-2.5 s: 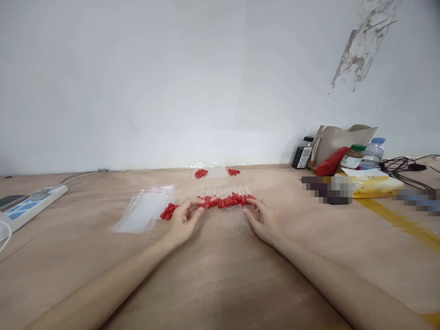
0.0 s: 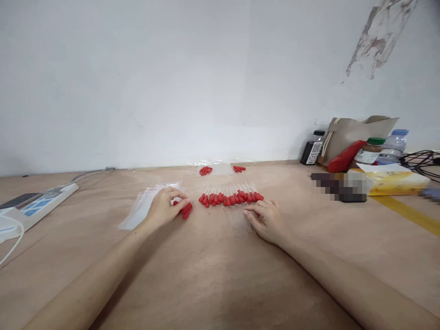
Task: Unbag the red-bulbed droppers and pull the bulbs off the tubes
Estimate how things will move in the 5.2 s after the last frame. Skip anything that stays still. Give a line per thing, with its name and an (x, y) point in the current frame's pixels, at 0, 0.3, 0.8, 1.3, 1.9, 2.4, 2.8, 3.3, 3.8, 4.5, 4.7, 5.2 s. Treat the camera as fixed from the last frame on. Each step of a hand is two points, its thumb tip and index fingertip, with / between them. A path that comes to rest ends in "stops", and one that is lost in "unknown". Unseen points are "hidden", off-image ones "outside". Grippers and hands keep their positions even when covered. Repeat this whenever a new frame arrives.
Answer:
red rubber bulb: (201, 199) (201, 199) (196, 195) (215, 219) (220, 226) (224, 234) (205, 218) (175, 189) (175, 196) hidden hidden hidden
clear dropper tube: (206, 190) (206, 190) (201, 185) (229, 203) (234, 226) (235, 234) (249, 206) (251, 210) hidden hidden hidden hidden
left hand: (189, 199)/(187, 201) (204, 191)/(197, 197) (199, 189)/(194, 198) (215, 219)/(213, 225) (221, 229)/(219, 228) (220, 235)/(223, 238) (203, 221)/(209, 218) (176, 191)/(173, 187) (179, 198)/(173, 197) (186, 195)/(182, 197) (205, 196)/(198, 199) (201, 190)/(199, 195)
right hand: (247, 212)/(245, 212) (257, 204)/(255, 210) (251, 212)/(247, 207) (250, 213)/(246, 212) (241, 227)/(236, 223) (243, 233)/(243, 237) (257, 210)/(255, 213) (258, 212)/(253, 211) (252, 219)/(249, 213) (251, 216)/(249, 212) (255, 212)/(252, 208) (259, 208)/(255, 206)

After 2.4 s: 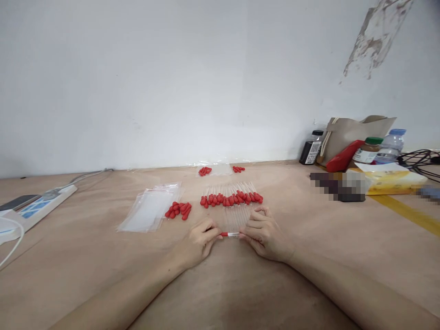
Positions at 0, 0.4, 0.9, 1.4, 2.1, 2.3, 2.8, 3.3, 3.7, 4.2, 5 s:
red rubber bulb: (223, 235) (204, 219) (174, 190) (174, 197) hidden hidden hidden hidden hidden hidden hidden
clear dropper tube: (234, 235) (249, 207) (251, 211) hidden hidden hidden hidden hidden hidden hidden hidden
red rubber bulb: (203, 201) (203, 201) (203, 201) (203, 201) (203, 201) (203, 202) (201, 195) (218, 225) (223, 231) (222, 235) (169, 193)
clear dropper tube: hidden hidden hidden hidden (206, 190) (206, 190) (205, 184) (232, 223) (233, 231) (233, 235) (237, 201)
left hand: (219, 236)/(222, 239) (202, 222)/(208, 219) (176, 192)/(172, 188) (179, 199)/(173, 198) (185, 196)/(182, 198) (204, 197)/(197, 200) (200, 191)/(198, 196) (216, 229)/(215, 229) (224, 237)/(226, 228) (221, 236)/(219, 239) (171, 193)/(170, 191)
right hand: (243, 234)/(242, 238) (257, 210)/(254, 214) (258, 212)/(253, 211) (251, 219)/(249, 214) (250, 216)/(249, 213) (255, 212)/(251, 208) (259, 209)/(254, 207) (243, 229)/(237, 216) (241, 231)/(237, 230) (242, 236)/(240, 238) (242, 203)/(237, 208)

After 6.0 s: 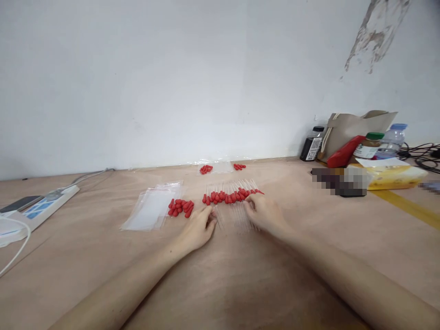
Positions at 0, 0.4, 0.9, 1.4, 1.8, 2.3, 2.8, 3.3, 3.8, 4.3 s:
red rubber bulb: (204, 199) (204, 199) (208, 199) (211, 199) (212, 188) (223, 220) (225, 229) (225, 229) (189, 184) (180, 191)
clear dropper tube: hidden hidden hidden hidden (222, 184) (237, 217) (237, 229) (237, 227) (260, 203) (257, 215)
left hand: (214, 220)/(216, 220) (221, 219)/(225, 217) (216, 207)/(218, 203) (218, 199)/(219, 199) (212, 190)/(215, 188) (219, 224)/(221, 220) (226, 232)/(229, 230) (219, 228)/(223, 230) (188, 188)/(193, 181) (181, 191)/(176, 187)
right hand: (248, 202)/(247, 206) (254, 210)/(258, 214) (252, 206)/(254, 209) (253, 205)/(254, 203) (254, 205)/(254, 202) (245, 222)/(236, 212) (243, 228)/(241, 231) (249, 226)/(248, 230) (267, 208)/(260, 203) (261, 209)/(259, 207)

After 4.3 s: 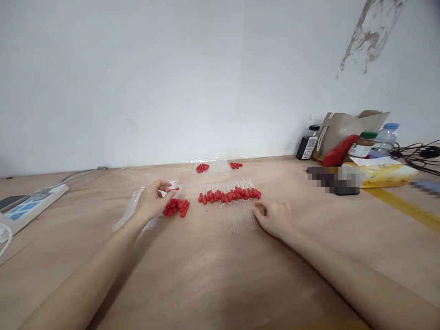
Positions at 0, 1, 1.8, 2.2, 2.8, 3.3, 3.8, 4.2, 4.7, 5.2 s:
red rubber bulb: hidden (205, 199) (205, 199) (208, 195) (212, 214) (214, 215) (224, 227) (217, 223) (179, 188) (168, 192)
clear dropper tube: hidden hidden hidden (218, 186) (230, 210) (234, 215) (234, 227) (235, 224) (247, 205) (242, 215)
left hand: (176, 190)/(171, 186) (188, 189)/(184, 194) (201, 191)/(196, 198) (206, 202)/(206, 206) (210, 216)/(216, 213) (213, 216)/(218, 214) (222, 228)/(220, 229) (209, 222)/(214, 224) (177, 191)/(178, 185) (171, 192)/(169, 191)
right hand: (257, 208)/(255, 206) (254, 208)/(252, 206) (254, 208)/(251, 208) (253, 205)/(251, 204) (259, 195)/(253, 197) (256, 201)/(248, 197) (240, 227)/(238, 228) (245, 222)/(245, 224) (252, 208)/(244, 205) (245, 214)/(243, 209)

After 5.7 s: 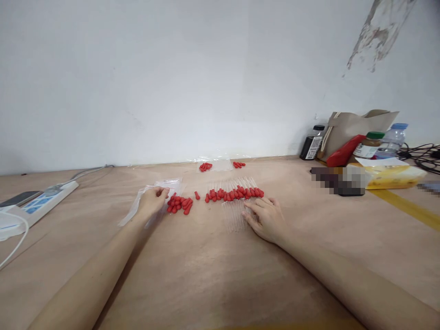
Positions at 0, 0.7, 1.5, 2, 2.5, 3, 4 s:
red rubber bulb: (207, 198) (207, 196) (216, 210) (225, 219) (225, 219) (226, 224) (215, 218)
clear dropper tube: hidden hidden (235, 204) (237, 218) (235, 219) (235, 223) (248, 206)
left hand: (169, 189)/(169, 195) (214, 196)/(209, 195) (212, 213)/(213, 212) (220, 222)/(221, 225) (226, 222)/(230, 217) (225, 224)/(227, 224) (215, 219)/(219, 221)
right hand: (246, 212)/(244, 206) (256, 200)/(249, 194) (250, 208)/(249, 188) (242, 219)/(233, 214) (241, 222)/(235, 218) (243, 222)/(237, 222) (256, 209)/(249, 208)

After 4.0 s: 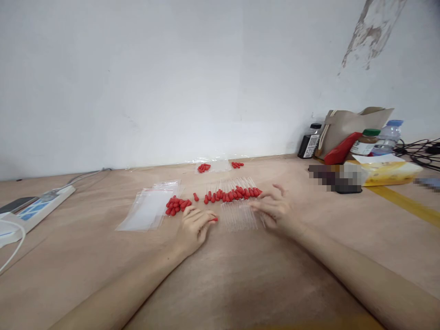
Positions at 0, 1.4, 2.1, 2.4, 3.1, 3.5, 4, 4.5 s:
red rubber bulb: (214, 220) (179, 190) (180, 199) hidden hidden hidden hidden hidden
clear dropper tube: (247, 206) (246, 216) hidden hidden hidden hidden hidden hidden
red-bulbed dropper: (206, 198) (206, 198) (206, 198) (206, 198) (206, 196) (202, 192) (222, 204) (223, 207)
left hand: (214, 221)/(219, 222) (178, 189)/(176, 189) (181, 188)/(178, 191) (207, 198)/(202, 198) (209, 200)/(203, 203) (201, 194)/(198, 200) (212, 212)/(214, 213) (212, 215)/(213, 216)
right hand: (255, 209)/(248, 208) (249, 215)/(250, 211) (261, 203)/(262, 205) (257, 205)/(258, 209) (254, 205)/(252, 207) (253, 206)/(252, 207) (255, 202)/(254, 203) (259, 196)/(255, 197)

